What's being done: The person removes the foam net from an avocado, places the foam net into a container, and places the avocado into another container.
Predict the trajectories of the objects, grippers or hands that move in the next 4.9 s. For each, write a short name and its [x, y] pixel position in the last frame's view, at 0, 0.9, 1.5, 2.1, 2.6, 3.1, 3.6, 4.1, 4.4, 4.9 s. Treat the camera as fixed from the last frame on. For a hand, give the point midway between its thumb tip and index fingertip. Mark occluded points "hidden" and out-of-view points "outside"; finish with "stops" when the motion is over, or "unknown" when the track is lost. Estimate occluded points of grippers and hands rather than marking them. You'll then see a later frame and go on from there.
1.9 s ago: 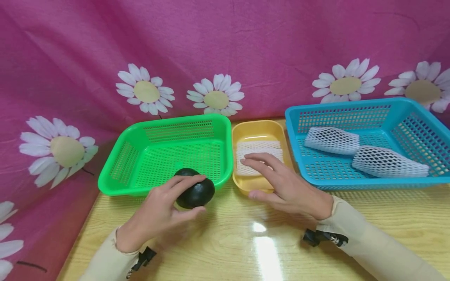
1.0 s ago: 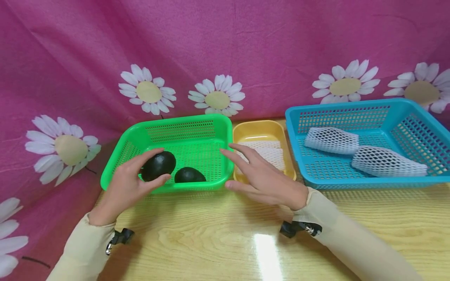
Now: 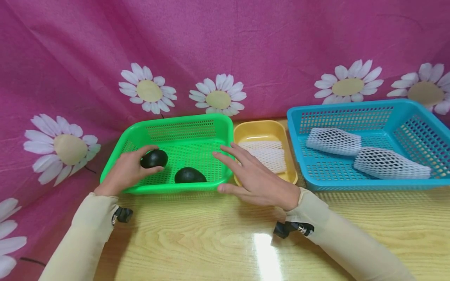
dark avocado: [153, 160] [161, 172] [159, 178] stops
left hand: [167, 159] [174, 168] [169, 161] [178, 151] [190, 154] [201, 161] [212, 168] [225, 172] [232, 172] [242, 173]
right hand: [219, 169] [224, 168] [229, 162] [235, 156] [250, 150] [269, 146] [293, 139] [304, 132] [310, 133] [314, 136]

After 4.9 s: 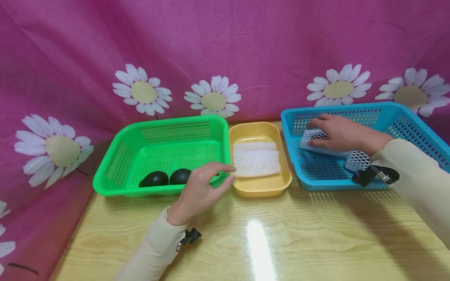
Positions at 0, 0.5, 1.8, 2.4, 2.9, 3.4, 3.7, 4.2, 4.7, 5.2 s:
dark avocado: [322, 140] [322, 140] [321, 141] [319, 142] [316, 137] [315, 124] [313, 126] [296, 146] [282, 171] [272, 195]
white foam net: [316, 139] [316, 139] [316, 136] [311, 138] [307, 133] [301, 121] [291, 125] hidden [271, 182] [267, 201]
left hand: [237, 173] [240, 173] [283, 159] [279, 157] [277, 156] [277, 158] [276, 158] [265, 161] [259, 161] [256, 179]
right hand: [307, 137] [307, 137] [310, 144] [310, 143] [307, 138] [307, 127] [303, 127] [287, 144] [270, 167] [261, 188]

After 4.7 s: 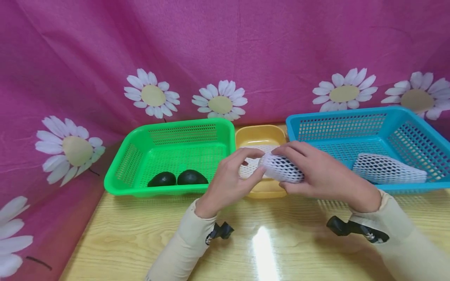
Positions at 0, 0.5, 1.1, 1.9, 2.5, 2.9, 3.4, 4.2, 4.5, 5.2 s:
dark avocado: [290, 169] [278, 192] [273, 207] [272, 218] [273, 217] [273, 217] [273, 218] [273, 219] [272, 219] [269, 218]
white foam net: [285, 169] [274, 192] [268, 207] [268, 218] [269, 218] stops
left hand: [265, 161] [263, 180] [255, 191] [252, 203] [252, 205] [251, 210] [255, 215] [264, 209] [264, 211] [268, 216]
right hand: [277, 168] [268, 189] [261, 204] [263, 214] [265, 215] [268, 214] [270, 218] stops

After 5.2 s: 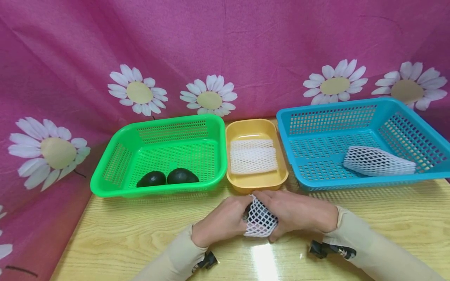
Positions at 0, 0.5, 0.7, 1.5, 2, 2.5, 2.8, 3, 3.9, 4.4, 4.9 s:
dark avocado: [261, 215] [258, 214] [256, 213] [253, 214] [254, 213] [251, 212] [249, 211] [249, 211] [246, 210] stops
left hand: [259, 213] [251, 213] [252, 211] [255, 213] [255, 213] [254, 213] [253, 212] [254, 210] [250, 208] stops
right hand: [263, 215] [263, 213] [264, 212] [262, 211] [261, 211] [264, 204] [261, 206] [261, 208] [264, 204] [267, 200] unknown

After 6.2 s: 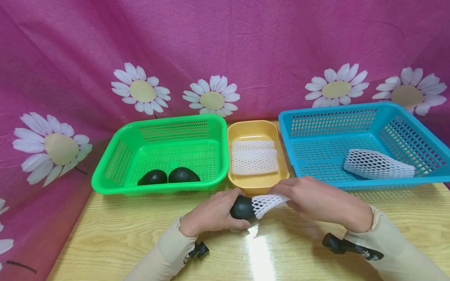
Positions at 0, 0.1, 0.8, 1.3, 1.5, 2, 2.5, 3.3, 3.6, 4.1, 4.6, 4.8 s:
white foam net: [270, 204] [271, 203] [266, 181] [256, 166] [254, 162] [248, 157] [247, 160] [247, 163] stops
right hand: [279, 195] [279, 194] [276, 177] [267, 162] [263, 159] [255, 152] [256, 156] [250, 166] [254, 164] [256, 162] [263, 162] [263, 163]

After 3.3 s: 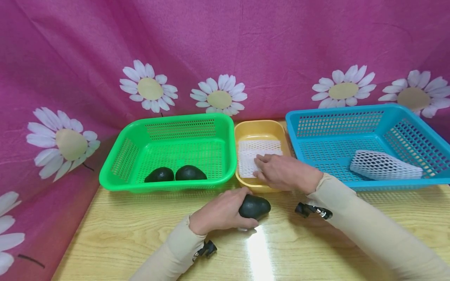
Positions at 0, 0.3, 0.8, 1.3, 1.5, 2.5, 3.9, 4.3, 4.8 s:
dark avocado: [254, 207] [254, 207] [254, 206] [254, 206] [254, 206] [254, 206] [251, 203] [248, 199] [239, 189]
left hand: [256, 208] [256, 209] [257, 209] [256, 208] [257, 208] [257, 208] [257, 205] [254, 199] [246, 189]
right hand: [257, 165] [261, 164] [263, 161] [271, 161] [271, 162] [256, 181] [253, 182] [254, 182] [252, 175]

